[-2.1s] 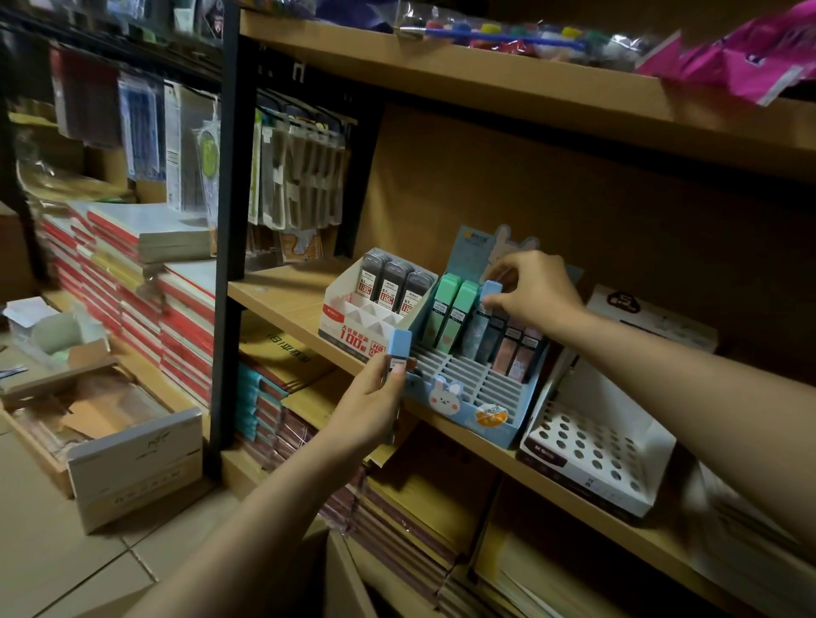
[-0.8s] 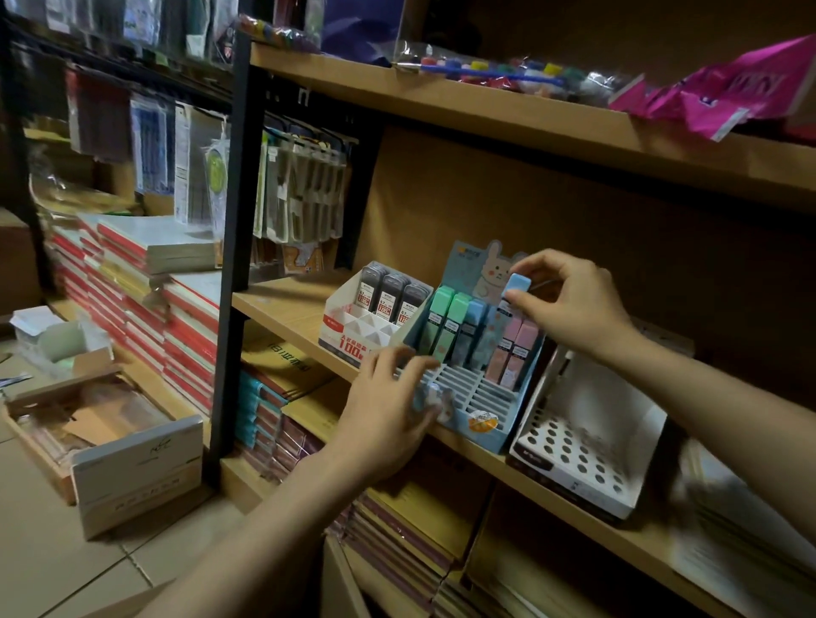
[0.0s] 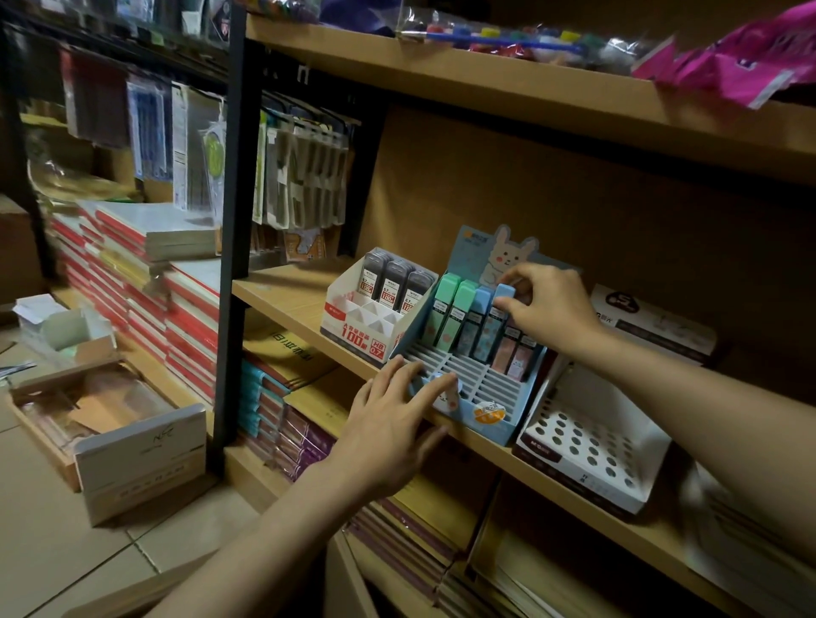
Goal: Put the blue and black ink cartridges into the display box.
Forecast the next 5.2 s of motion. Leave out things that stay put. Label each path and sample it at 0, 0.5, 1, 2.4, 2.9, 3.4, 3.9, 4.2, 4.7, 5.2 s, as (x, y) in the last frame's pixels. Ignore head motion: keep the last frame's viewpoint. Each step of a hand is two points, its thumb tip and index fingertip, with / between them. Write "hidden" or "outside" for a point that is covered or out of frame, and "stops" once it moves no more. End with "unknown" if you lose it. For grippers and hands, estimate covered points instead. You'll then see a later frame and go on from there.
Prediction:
left hand: (448, 424)/(454, 365) (445, 427)/(454, 365) (400, 474)/(411, 433) outside outside outside outside outside outside outside
right hand: (494, 296)/(498, 281) (497, 307)/(506, 293) (455, 403)/(453, 380) outside outside outside outside outside outside outside/(279, 600)

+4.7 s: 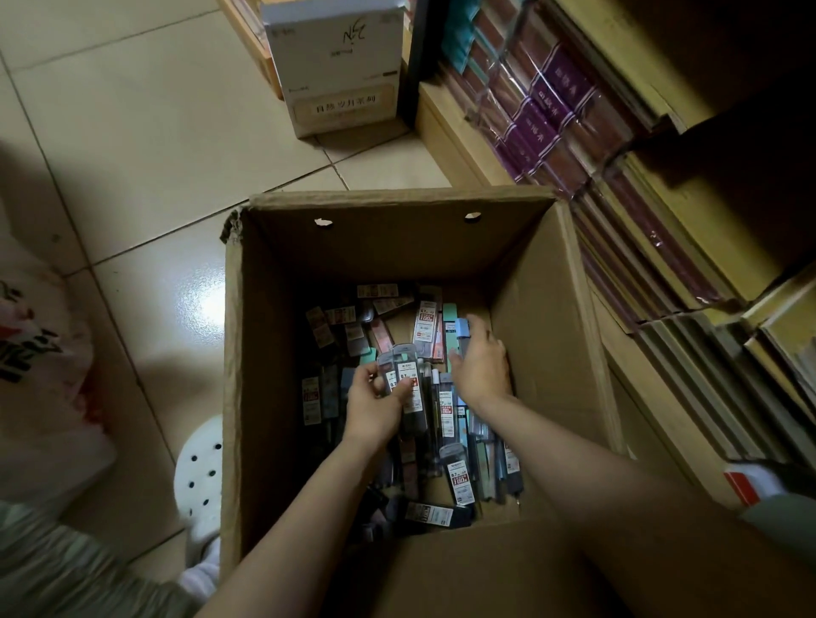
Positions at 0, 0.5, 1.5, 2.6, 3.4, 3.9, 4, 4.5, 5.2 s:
black cartridge case: (409, 389) (423, 358) hidden outside hidden hidden hidden outside hidden
black cartridge case: (391, 386) (401, 356) hidden hidden hidden hidden hidden outside outside
blue cartridge case: (464, 347) (464, 321) hidden hidden hidden hidden hidden hidden hidden
left hand: (408, 379)/(391, 368) (420, 345)/(401, 325) unknown
right hand: (456, 350)/(472, 313) (460, 324)/(469, 262) unknown

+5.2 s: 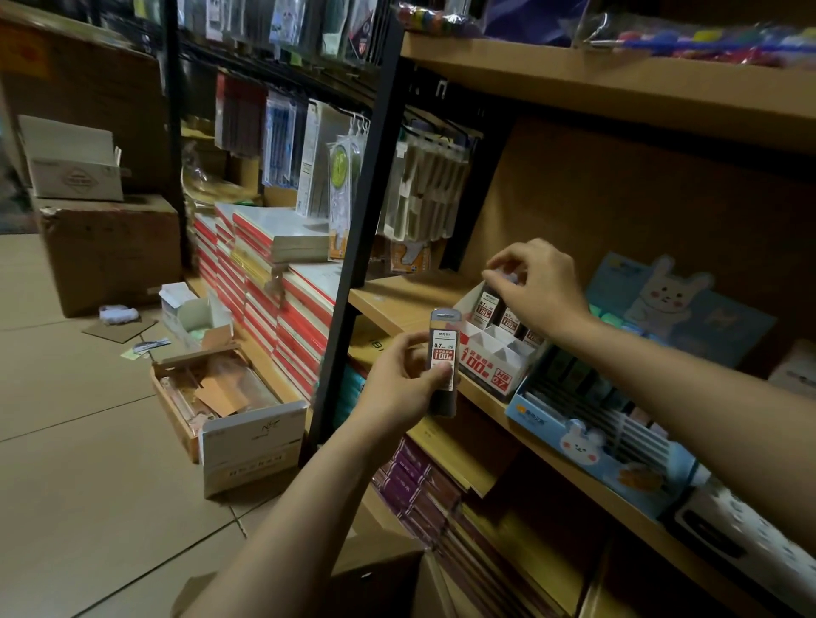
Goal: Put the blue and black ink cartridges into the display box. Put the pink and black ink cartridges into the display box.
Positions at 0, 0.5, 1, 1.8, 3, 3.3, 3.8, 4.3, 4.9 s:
black cartridge case: (442, 361) (539, 268) (487, 296) (498, 321) stops
pink cartridge case: hidden hidden hidden hidden outside outside outside outside (383, 576)
black cartridge case: hidden hidden hidden hidden outside outside outside outside (411, 576)
left hand: (446, 360)/(439, 328) (497, 373)/(483, 316) (512, 386)/(510, 331) (424, 516)/(435, 467) outside outside outside outside (410, 590)/(396, 538)
right hand: (484, 272)/(486, 266) (560, 247)/(561, 235) (490, 270)/(498, 260) (480, 477)/(476, 470) outside outside outside outside (474, 583)/(494, 520)

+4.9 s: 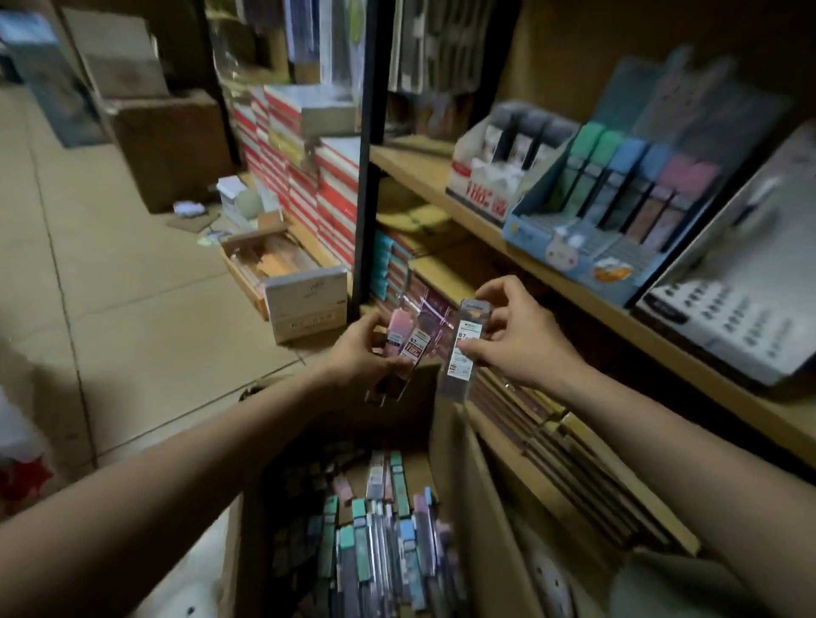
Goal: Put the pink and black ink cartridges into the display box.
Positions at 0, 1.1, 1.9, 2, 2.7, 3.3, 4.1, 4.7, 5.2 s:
pink cartridge case: (391, 349) (407, 185) (419, 190) (425, 189) (413, 193) (422, 205) (651, 163) (653, 194) (652, 197)
black cartridge case: (413, 350) (428, 180) (441, 184) (448, 184) (487, 105) (487, 142) (487, 130) stops
black cartridge case: (464, 352) (492, 105) hidden hidden hidden hidden hidden hidden hidden
left hand: (411, 357)/(403, 327) (427, 179)/(415, 158) (440, 185)/(428, 161) (446, 185)/(437, 158) (423, 184)/(425, 166) (429, 197)/(429, 177) (582, 234)/(581, 191) (571, 286)/(592, 218) (569, 292)/(592, 218)
right hand: (456, 346)/(474, 302) (504, 90)/(519, 63) (458, 123)/(458, 110) (450, 151)/(448, 116) (490, 80)/(496, 52) (491, 128)/(497, 110) (665, 140)/(686, 101) (658, 175)/(674, 151) (662, 177)/(678, 160)

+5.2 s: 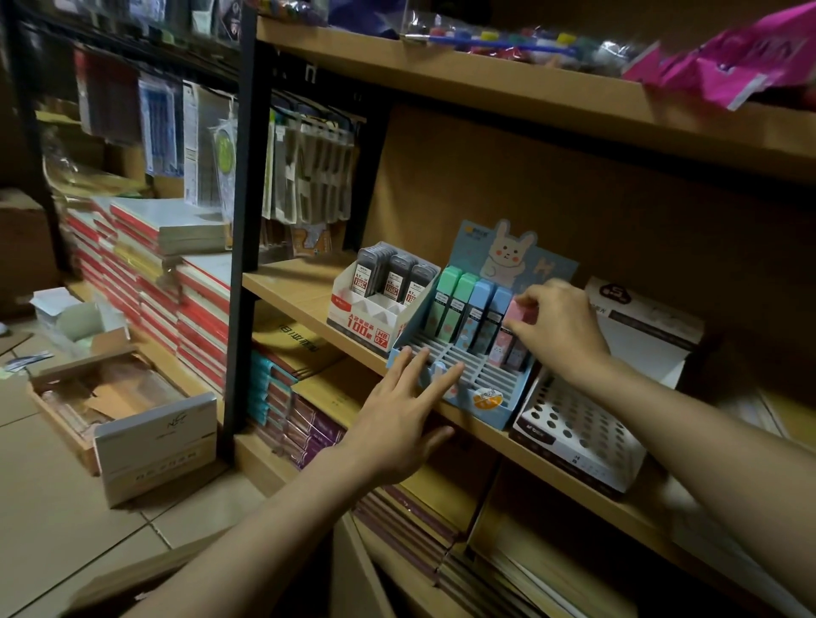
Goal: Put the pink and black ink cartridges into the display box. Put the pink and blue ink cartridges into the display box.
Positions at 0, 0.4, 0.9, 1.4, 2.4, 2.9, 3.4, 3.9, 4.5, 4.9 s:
pink cartridge case: hidden hidden hidden hidden outside outside outside outside outside (348, 502)
blue cartridge case: hidden hidden hidden hidden hidden outside outside outside outside (375, 512)
blue cartridge case: hidden hidden hidden hidden hidden hidden outside outside outside (445, 524)
left hand: (456, 425)/(465, 357) (403, 472)/(416, 446) outside outside outside outside outside outside outside/(227, 572) (375, 514)/(364, 429)
right hand: (510, 315)/(518, 301) (470, 421)/(466, 413) outside outside outside outside outside outside outside/(308, 556) (425, 494)/(428, 433)

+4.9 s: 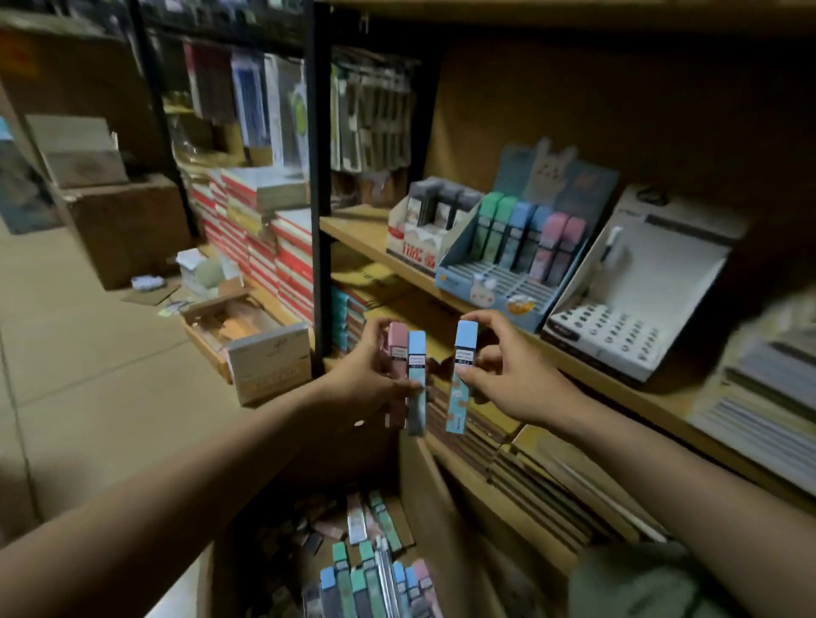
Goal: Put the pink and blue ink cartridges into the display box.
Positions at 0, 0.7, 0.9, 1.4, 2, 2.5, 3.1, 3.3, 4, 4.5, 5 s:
pink cartridge case: (396, 372) (458, 292) (441, 277) (421, 260) (428, 266) (439, 273) (431, 282) (433, 276) (471, 277) (565, 238) (563, 253)
blue cartridge case: (417, 381) (479, 293) (460, 276) (439, 258) (445, 264) (458, 274) (512, 228) (507, 233) (501, 221) stops
blue cartridge case: (462, 376) (542, 222) (527, 221) (520, 231) (523, 237) hidden hidden hidden hidden (526, 238) (526, 238)
left hand: (417, 382)/(408, 321) (478, 300)/(465, 243) (461, 283)/(446, 229) (440, 264)/(424, 217) (446, 272)/(431, 218) (456, 280)/(449, 214) (438, 274)/(446, 245) (437, 270)/(445, 257) (475, 275)/(477, 270) (497, 329)/(507, 278) (494, 330)/(506, 278)
right hand: (453, 365)/(457, 320) (550, 208)/(571, 192) (533, 205)/(547, 190) (524, 219)/(536, 205) (528, 217)/(539, 211) (459, 247)/(461, 216) (523, 210)/(527, 197) (514, 219)/(519, 205) (473, 249)/(472, 224) (565, 223)/(570, 197) (564, 232)/(572, 220)

